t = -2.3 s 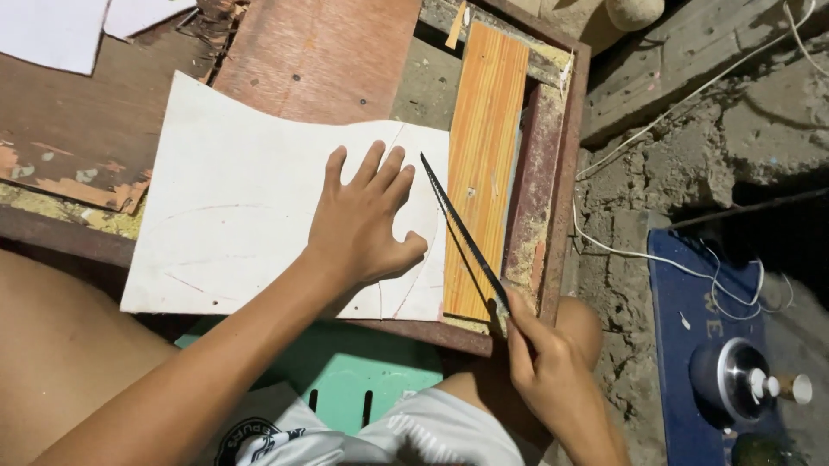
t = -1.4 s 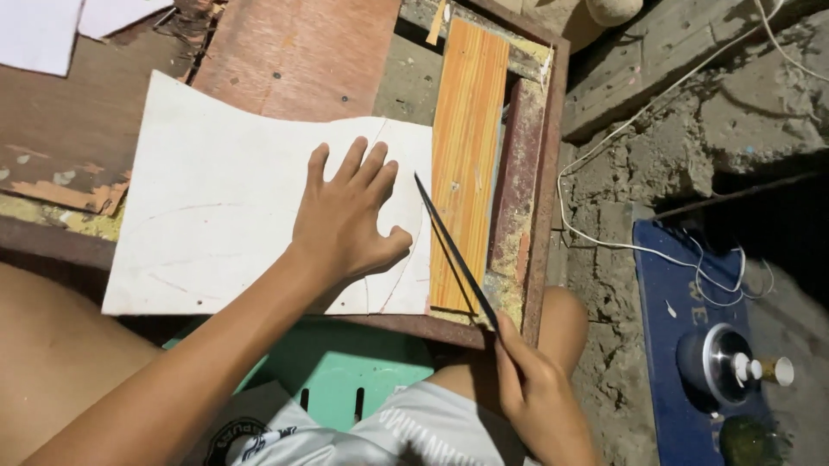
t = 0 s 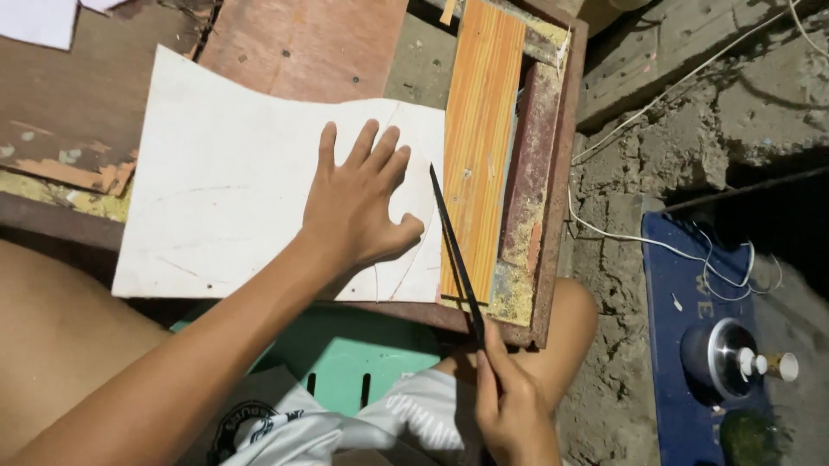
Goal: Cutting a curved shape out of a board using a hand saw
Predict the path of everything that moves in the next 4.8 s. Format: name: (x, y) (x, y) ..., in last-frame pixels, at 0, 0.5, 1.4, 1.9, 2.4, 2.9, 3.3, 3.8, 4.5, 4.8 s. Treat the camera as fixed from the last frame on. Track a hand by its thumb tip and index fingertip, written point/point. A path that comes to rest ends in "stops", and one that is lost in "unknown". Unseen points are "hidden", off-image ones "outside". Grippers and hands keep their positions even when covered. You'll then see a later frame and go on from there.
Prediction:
red-handled hand saw: (468, 291) (469, 285) (508, 275) (502, 274) (496, 273) (457, 231) (454, 224) stops
left hand: (410, 220)/(399, 157) (412, 219)/(398, 157) (422, 225)/(427, 136) (421, 229)/(366, 112) (404, 257)/(377, 116) (373, 313)/(401, 136) (399, 277)/(405, 144) (397, 272)/(411, 146) (397, 272)/(415, 149) (418, 261)/(412, 149)
right hand: (483, 360)/(484, 313) (486, 354)/(487, 307) (501, 334)/(521, 303) unknown

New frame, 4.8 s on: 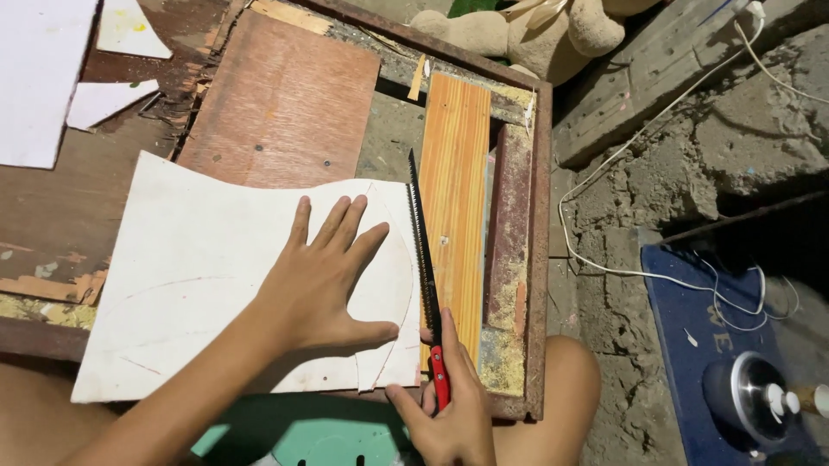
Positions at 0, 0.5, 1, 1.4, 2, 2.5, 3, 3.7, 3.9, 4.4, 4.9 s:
left hand: (398, 339)/(384, 227) (412, 316)/(382, 234) (407, 313)/(384, 230) (406, 307)/(387, 230) (407, 300)/(386, 224) stops

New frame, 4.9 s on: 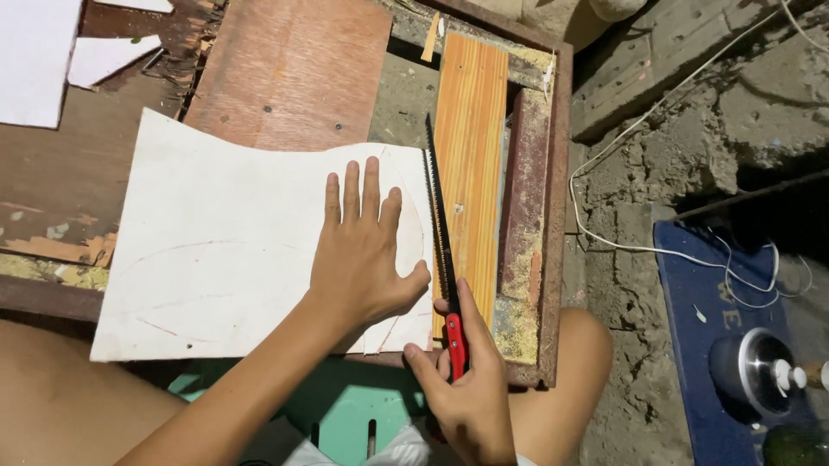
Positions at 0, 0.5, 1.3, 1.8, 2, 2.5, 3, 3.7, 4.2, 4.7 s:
red-handled hand saw: (447, 264) (435, 271) (474, 304) (458, 297) (458, 289) (454, 299) (443, 311) (446, 306) (435, 310) (430, 339)
large white board with wavy edge: (264, 250) (267, 252) (270, 213) (274, 211) (273, 212) (270, 215) (269, 214) (275, 214) stops
small curved white template piece: (405, 247) (399, 242) (396, 196) (396, 192) (395, 191) (396, 193) (396, 190) (401, 191) stops
left hand: (425, 266)/(396, 193) (410, 242)/(392, 191) (406, 195)/(383, 151) stops
right hand: (413, 347)/(463, 279) (418, 346)/(464, 277) (489, 362)/(492, 310) (478, 380)/(475, 320) (478, 369)/(474, 308) (469, 383)/(470, 317) (451, 397)/(458, 334) (447, 386)/(463, 321) (441, 394)/(451, 323) (431, 417)/(446, 347)

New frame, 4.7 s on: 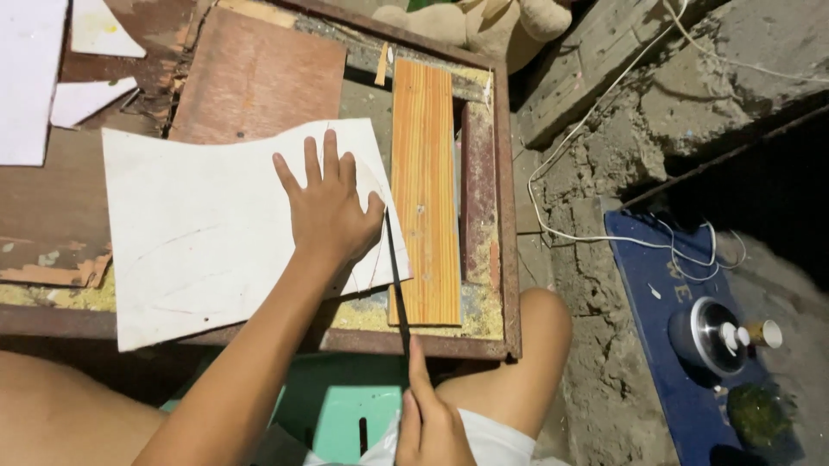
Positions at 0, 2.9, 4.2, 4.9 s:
red-handled hand saw: (403, 321) (508, 303) (418, 319) (399, 320)
left hand: (374, 194)/(346, 158) (373, 194)/(350, 157) (360, 178)/(336, 146) (360, 182)/(333, 150)
right hand: (410, 389)/(418, 327) (473, 354)/(488, 335) (432, 388)/(435, 330) (414, 399)/(414, 336)

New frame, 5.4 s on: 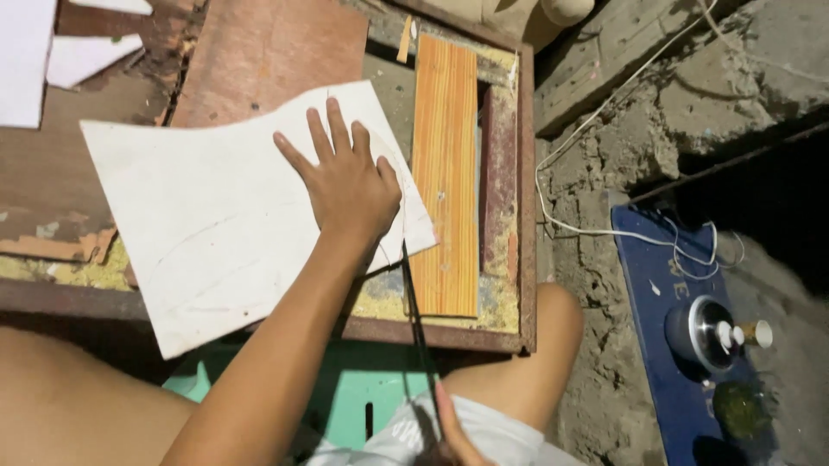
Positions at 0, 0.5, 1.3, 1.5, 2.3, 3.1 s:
red-handled hand saw: (425, 356) (429, 341) (422, 336) (422, 340) (420, 355) (426, 340)

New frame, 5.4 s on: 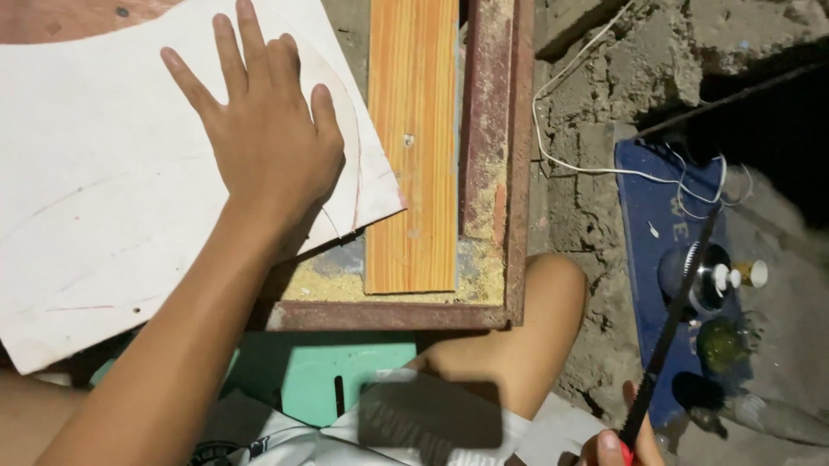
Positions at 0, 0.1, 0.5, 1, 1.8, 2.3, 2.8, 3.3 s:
red-handled hand saw: hidden (679, 362) (716, 374) (599, 212) (171, 161) (212, 174) (225, 182) (230, 181)
large white board with wavy edge: (162, 168) (168, 168) (164, 164) (123, 165) (159, 161) (164, 163) (167, 163) (174, 165)
small curved white template piece: (324, 116) (327, 115) (330, 112) (292, 107) (285, 108) (286, 114) stops
left hand: (318, 93)/(287, 52) (321, 89)/(289, 50) (292, 88)/(294, 77) (317, 113)/(269, 9) (154, 275)/(229, 299) (180, 261)/(238, 303) (202, 274)/(234, 321) (208, 266)/(249, 316)

